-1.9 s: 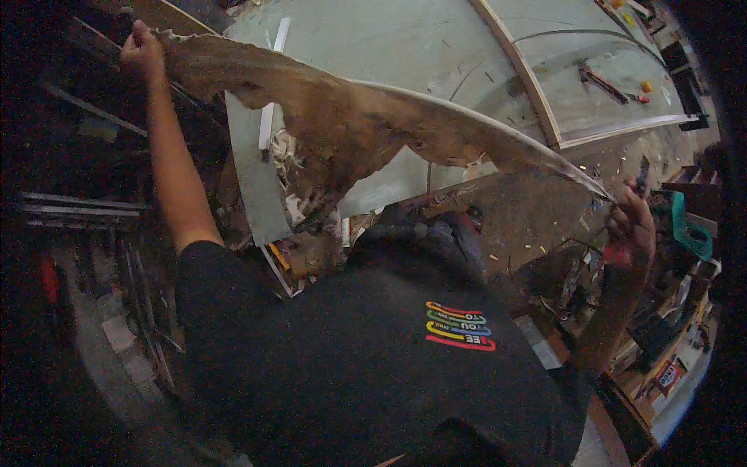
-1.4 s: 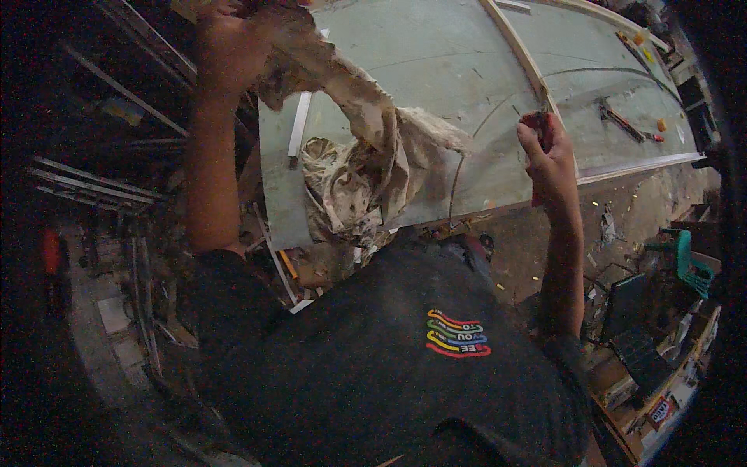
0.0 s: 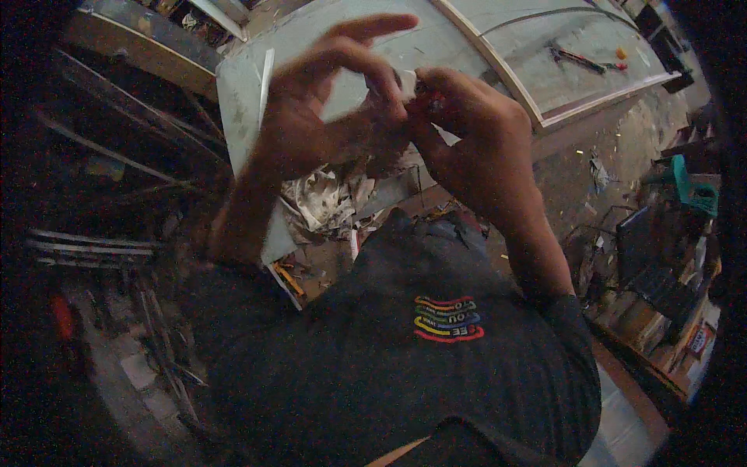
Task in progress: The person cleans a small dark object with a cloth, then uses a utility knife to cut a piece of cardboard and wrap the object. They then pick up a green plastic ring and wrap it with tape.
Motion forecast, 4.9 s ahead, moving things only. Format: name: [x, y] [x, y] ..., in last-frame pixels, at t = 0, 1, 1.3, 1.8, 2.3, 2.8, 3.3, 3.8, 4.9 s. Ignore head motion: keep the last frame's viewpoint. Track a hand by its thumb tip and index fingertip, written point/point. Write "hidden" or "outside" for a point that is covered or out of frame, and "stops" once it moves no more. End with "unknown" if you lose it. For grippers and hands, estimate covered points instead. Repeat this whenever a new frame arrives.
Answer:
large stained beige rag: [338, 187] [339, 188] [386, 157] [401, 184] [396, 181] [393, 195] [379, 188] [416, 172] [435, 138]
red utility knife: [427, 103] [501, 137] [693, 151] [473, 175] [447, 160] [442, 148] [426, 145] [442, 143] [589, 166]
left hand: [398, 116]/[391, 91] [431, 155]/[435, 151] [384, 147]/[385, 142] [423, 110]/[413, 100] [429, 75]/[420, 65] [415, 109]/[403, 91] [411, 85]/[395, 78] [437, 179]/[426, 155] [428, 102]/[409, 97]
right hand: [412, 120]/[419, 93] [498, 152]/[517, 128] [580, 124]/[595, 105] [474, 187]/[484, 165] [443, 178]/[465, 168] [425, 165]/[444, 155] [421, 164]/[439, 157] [439, 158]/[457, 137] [586, 160]/[588, 159]

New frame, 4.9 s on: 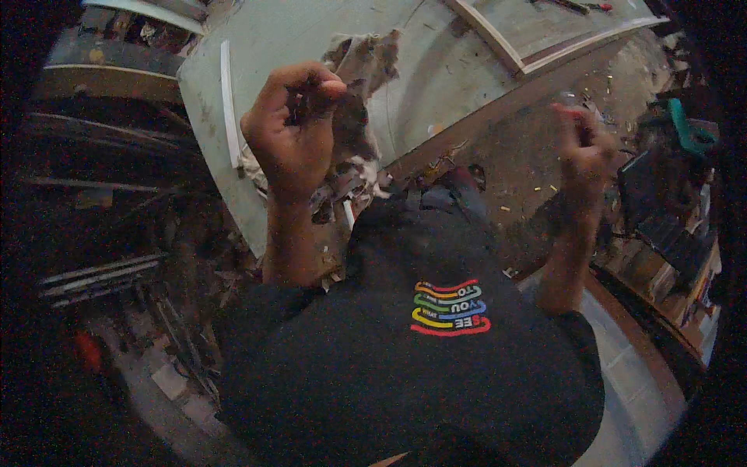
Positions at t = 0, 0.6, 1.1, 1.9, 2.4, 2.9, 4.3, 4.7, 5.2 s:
large stained beige rag: [354, 128] [384, 152] [298, 174] [357, 125] [274, 132] [328, 112] outside hidden hidden
red utility knife: [574, 123] [433, 123] [447, 87] [586, 116] [325, 57] [302, 33] [576, 0] hidden hidden
small beige cloth piece: hidden hidden hidden hidden [226, 40] [242, 88] [654, 78] [674, 48] hidden
left hand: [332, 88]/[314, 86] [398, 58]/[380, 53] [416, 133]/[397, 111] [322, 81]/[327, 76] [229, 27]/[226, 34] [247, 75]/[241, 70] [656, 76]/[653, 69] [671, 38]/[666, 35] unknown
right hand: [569, 116]/[572, 114] [409, 132]/[425, 119] [435, 102]/[449, 73] [575, 101]/[565, 90] [301, 42]/[307, 46] [298, 37]/[306, 41] [654, 81]/[650, 86] [679, 53]/[674, 53] unknown

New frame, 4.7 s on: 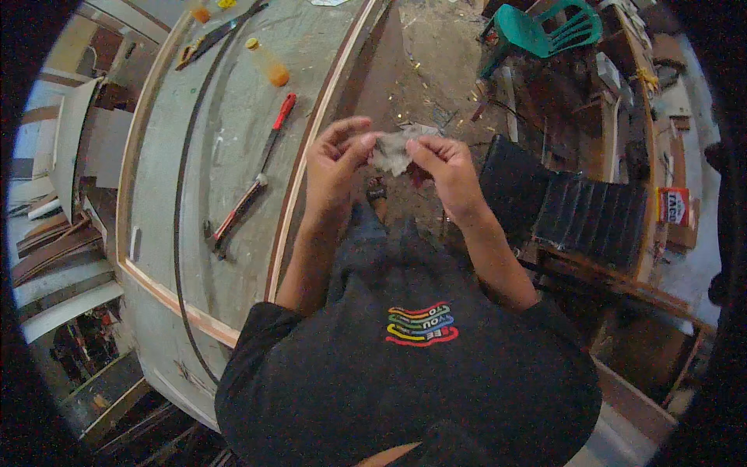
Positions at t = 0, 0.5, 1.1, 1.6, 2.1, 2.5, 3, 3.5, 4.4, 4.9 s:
small beige cloth piece: [392, 152] [457, 25] outside outside outside outside outside outside outside outside
left hand: [371, 144]/[368, 127] [446, 16]/[438, 14] outside outside outside outside outside outside outside outside
right hand: [409, 150]/[400, 161] [466, 25]/[461, 31] outside outside outside outside outside outside outside outside

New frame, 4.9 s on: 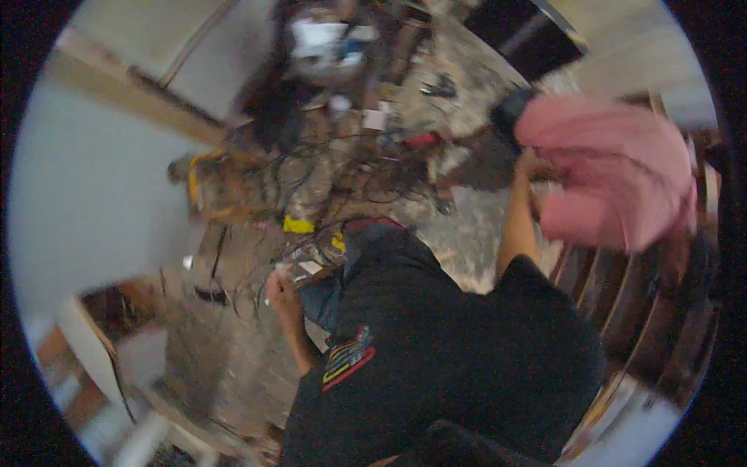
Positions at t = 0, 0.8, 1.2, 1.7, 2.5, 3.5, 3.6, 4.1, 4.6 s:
small beige cloth piece: [278, 273] [237, 446] [246, 458] [236, 466] outside outside stops
left hand: [284, 275]/[288, 271] [235, 446]/[234, 442] [243, 458]/[245, 457] outside/[234, 465] outside outside outside outside outside
right hand: [531, 143]/[561, 166] [188, 342]/[186, 337] [179, 382]/[179, 379] [220, 456]/[223, 458] outside outside outside outside outside

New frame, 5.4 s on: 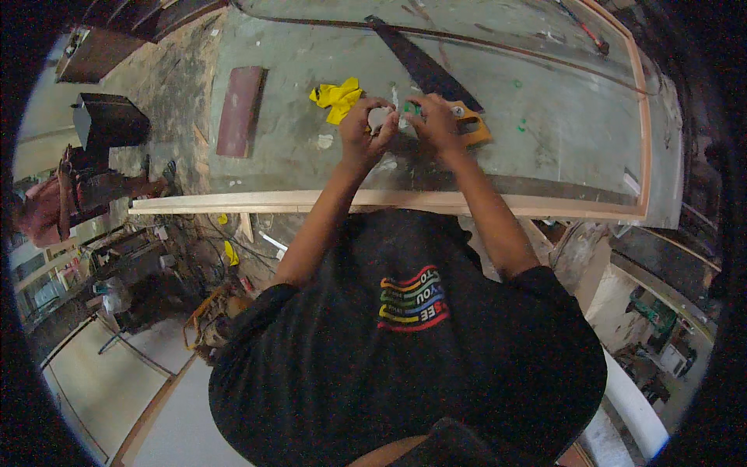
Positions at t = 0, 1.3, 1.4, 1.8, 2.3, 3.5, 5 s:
small beige cloth piece: [379, 117] [409, 201] [413, 202] [415, 190] [403, 187] [418, 172] [545, 124]
green plastic cap ring: [412, 109] [435, 188] [446, 190] [441, 205] [441, 190] [433, 152] [543, 113]
plastic bottle of orange liquid: [381, 131] [398, 224] [400, 222] [402, 260] [398, 253] [346, 125] [346, 125]
left hand: [396, 114]/[387, 107] [449, 246]/[454, 197] [446, 257]/[458, 198] [438, 239]/[457, 187] [428, 222]/[435, 186] [417, 165]/[417, 163] [547, 121]/[544, 116]
right hand: [410, 115]/[412, 94] [447, 201]/[434, 138] [455, 202]/[443, 139] [463, 219]/[434, 164] [471, 202]/[442, 148] [425, 160]/[436, 140] [639, 92]/[645, 89]

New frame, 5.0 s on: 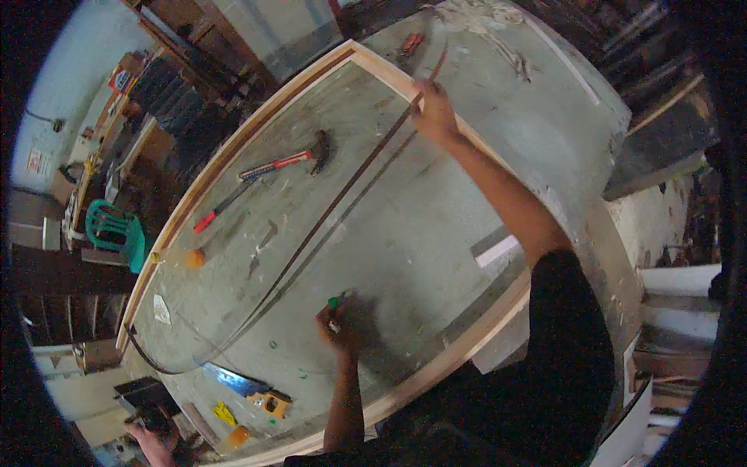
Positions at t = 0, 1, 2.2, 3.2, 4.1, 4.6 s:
red utility knife: [410, 47] [455, 38] outside outside outside outside
small beige cloth piece: [334, 326] [345, 314] hidden [297, 429] stops
green plastic cap ring: [334, 304] [339, 308] [318, 361] outside outside outside
left hand: [340, 311]/[335, 308] [345, 312]/[333, 308] [328, 370]/[311, 350] outside outside outside
right hand: [416, 105]/[419, 87] [453, 36]/[456, 31] [374, 420]/[375, 406] outside outside outside

